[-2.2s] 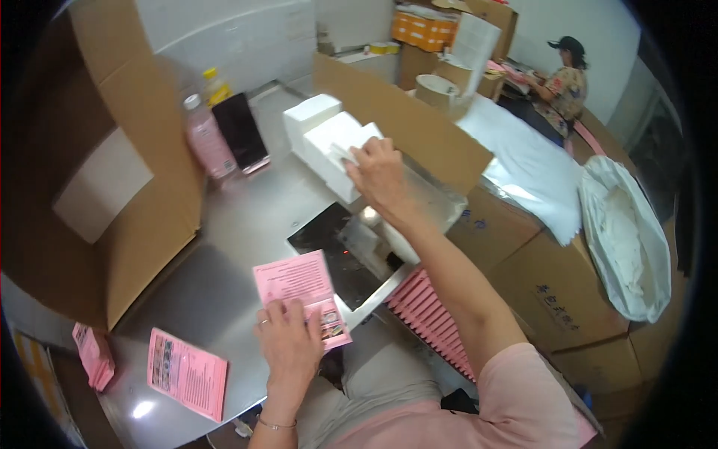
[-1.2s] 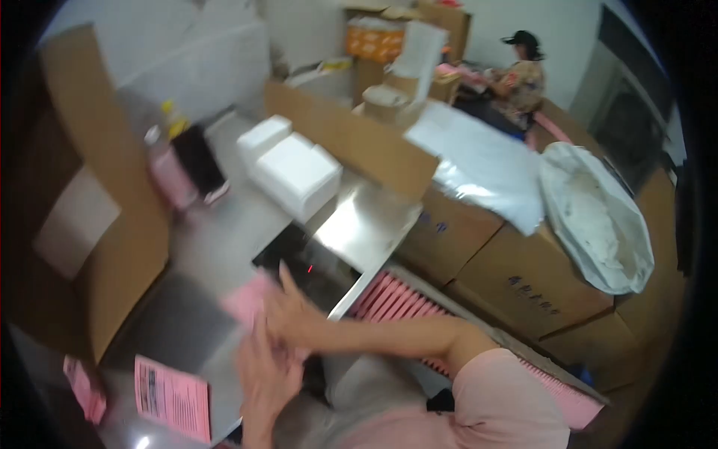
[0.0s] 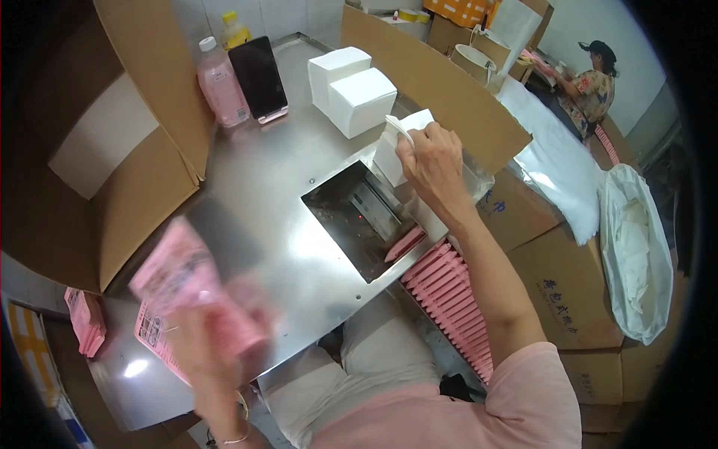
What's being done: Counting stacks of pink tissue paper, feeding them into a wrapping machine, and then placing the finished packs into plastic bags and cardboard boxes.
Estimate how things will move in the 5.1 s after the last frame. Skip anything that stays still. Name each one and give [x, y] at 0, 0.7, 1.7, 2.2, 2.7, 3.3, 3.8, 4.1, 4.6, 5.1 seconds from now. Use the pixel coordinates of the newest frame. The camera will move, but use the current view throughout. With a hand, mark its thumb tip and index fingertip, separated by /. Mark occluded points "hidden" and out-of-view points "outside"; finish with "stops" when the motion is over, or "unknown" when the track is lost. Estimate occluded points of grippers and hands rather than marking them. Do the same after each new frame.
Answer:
pink printed tissue wrapper: [196, 294] [325, 285] [312, 279] [302, 249] [380, 219] [380, 219] hidden hidden hidden hidden
pink printed tissue wrapper: hidden [178, 340] [178, 340] [178, 340] [176, 338] [311, 278] [311, 282] [312, 282] [327, 290] [291, 286]
small bunch of white tissues: [399, 128] [340, 197] hidden hidden hidden hidden hidden hidden hidden hidden
small bunch of white tissues: hidden hidden hidden hidden hidden [400, 140] [404, 144] [402, 137] [364, 173] hidden
left hand: [216, 326]/[215, 318] [325, 310]/[318, 292] [323, 301]/[296, 276] [324, 299]/[302, 246] [180, 358]/[173, 344] [313, 303]/[314, 285] [318, 301]/[315, 296] [317, 300]/[313, 295] [324, 312]/[317, 296] [315, 306]/[287, 273]
right hand: [403, 144]/[410, 138] [369, 230]/[351, 208] [412, 155]/[409, 141] [311, 262]/[307, 245] [394, 168]/[392, 147] [418, 158]/[404, 134] [409, 156]/[409, 133] [409, 148]/[409, 138] [382, 208]/[367, 186] [336, 258]/[332, 242]

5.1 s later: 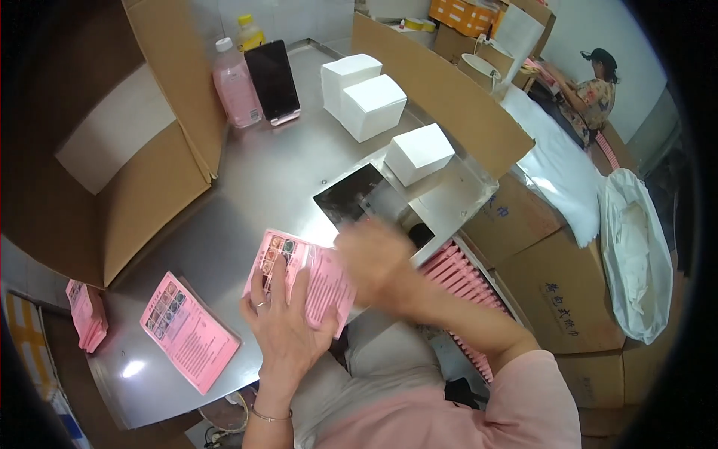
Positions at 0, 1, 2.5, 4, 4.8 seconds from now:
pink printed tissue wrapper: [301, 281] [329, 268] hidden hidden hidden
pink printed tissue wrapper: [190, 331] [190, 331] [317, 273] [319, 279] [270, 278]
left hand: [323, 302]/[297, 268] [338, 305]/[319, 251] [321, 318]/[297, 274] [315, 322]/[302, 279] [285, 307]/[272, 276]
right hand: [345, 255]/[341, 238] [332, 285]/[325, 269] [338, 306]/[319, 291] [347, 313]/[328, 297] [301, 298]/[279, 291]

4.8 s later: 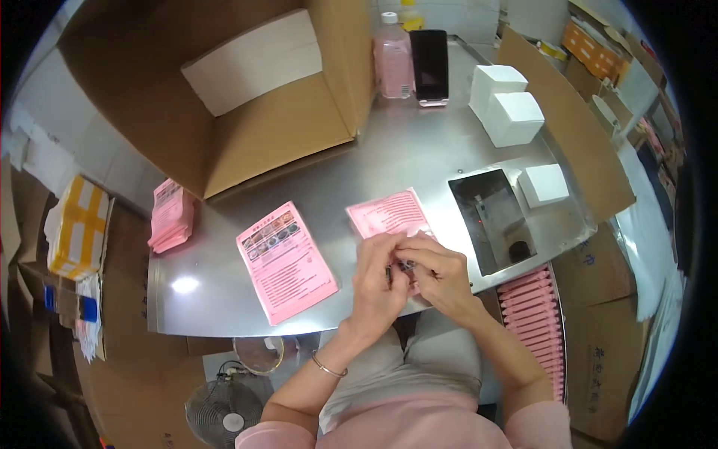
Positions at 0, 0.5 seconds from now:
stack of pink printed wrappers: [286, 263] [293, 248]
left hand: [396, 270]/[401, 236] [325, 266]/[322, 231]
right hand: [414, 266]/[398, 252] [446, 288]/[436, 282]

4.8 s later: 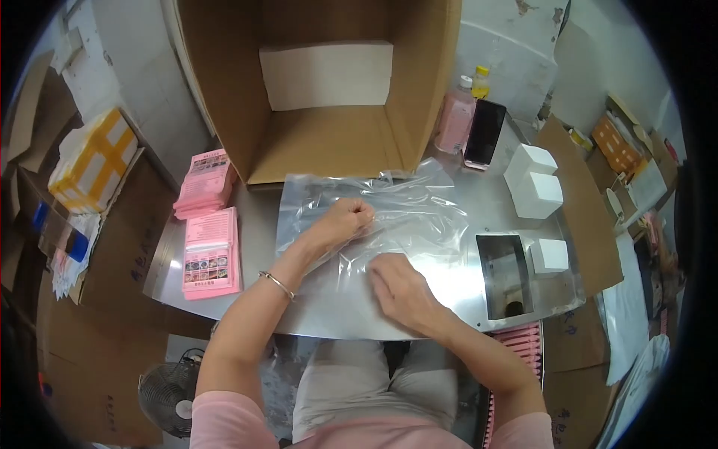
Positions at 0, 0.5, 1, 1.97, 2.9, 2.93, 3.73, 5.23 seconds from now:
clear plastic bag: [370, 222] [374, 222] [385, 209] [407, 224] [540, 375] stops
left hand: [373, 216]/[370, 223] [333, 266]/[324, 236] [311, 253]/[305, 222] [266, 249]/[274, 246] outside outside outside [486, 419]/[510, 387]
right hand: [376, 286]/[371, 271] [447, 249]/[454, 228] [451, 253]/[450, 244] [456, 247]/[449, 250] outside outside outside outside

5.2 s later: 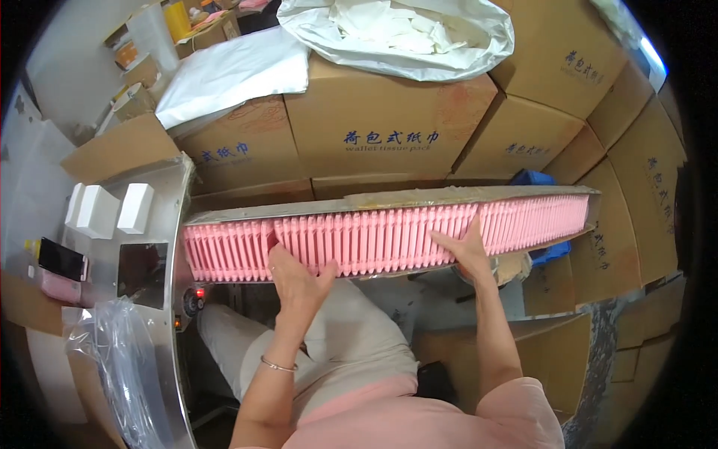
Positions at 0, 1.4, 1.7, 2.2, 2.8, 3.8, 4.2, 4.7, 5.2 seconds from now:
clear plastic bag: [118, 370] [118, 370] [118, 370] [115, 370] [116, 375] hidden hidden [122, 350] [122, 350]
row of pink tissue packs: [376, 239] [145, 400] [136, 393] [136, 396] [120, 388] hidden hidden [119, 350] [119, 350]
row of pink tissue packs: [525, 222] [525, 222] [525, 222] [525, 222] [525, 222] [525, 222] [525, 222] [506, 240] [394, 238]
short row of pink tissue packs: [576, 213] [576, 213] [576, 213] [576, 213] [576, 213] [576, 213] [566, 223] [568, 233] [511, 232]
left hand: [323, 264]/[280, 242] outside [149, 444]/[140, 447] outside outside [287, 336]/[285, 319] [424, 291]/[430, 261] [448, 289]/[426, 246] [345, 266]/[303, 237]
right hand: [437, 236]/[472, 209] [145, 360]/[137, 319] [113, 342]/[132, 308] [119, 336]/[120, 298] [136, 306]/[140, 287] [483, 179]/[489, 168] [572, 221]/[580, 214] [583, 206]/[584, 217] [531, 212]/[531, 216]

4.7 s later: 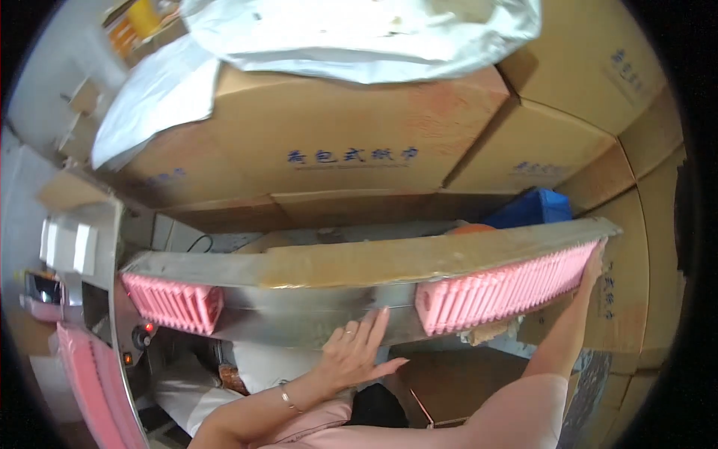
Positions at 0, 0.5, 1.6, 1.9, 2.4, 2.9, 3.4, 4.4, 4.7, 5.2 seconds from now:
clear plastic bag: [95, 387] [95, 387] [95, 387] [95, 387] [95, 387] [95, 387] [95, 387] [95, 387] [95, 387] [81, 401]
row of pink tissue packs: [494, 292] [319, 316] [328, 297] [328, 297] [347, 293] [344, 288] [339, 299] [143, 404] [131, 425] [111, 412]
short row of pink tissue packs: [576, 265] [502, 281] [504, 277] [504, 277] [504, 277] [504, 277] [504, 277] [504, 277] hidden hidden
roll of tape: hidden [543, 267] [541, 292] [541, 292] [541, 292] [541, 292] [541, 292] hidden hidden hidden
left hand: [400, 357]/[377, 307] [277, 322]/[231, 288] [270, 305]/[222, 268] [265, 305]/[216, 269] [261, 304]/[214, 268] [273, 304]/[220, 257] [278, 314]/[223, 268] [167, 447]/outside outside outside
right hand: [598, 238]/[596, 247] [532, 260]/[533, 257] [326, 323]/[347, 309] [414, 301]/[440, 277] [416, 306]/[431, 283] [418, 283]/[471, 246] [394, 301]/[454, 261] [177, 393]/[162, 312] [132, 405]/[109, 346] [93, 360]/[87, 331]

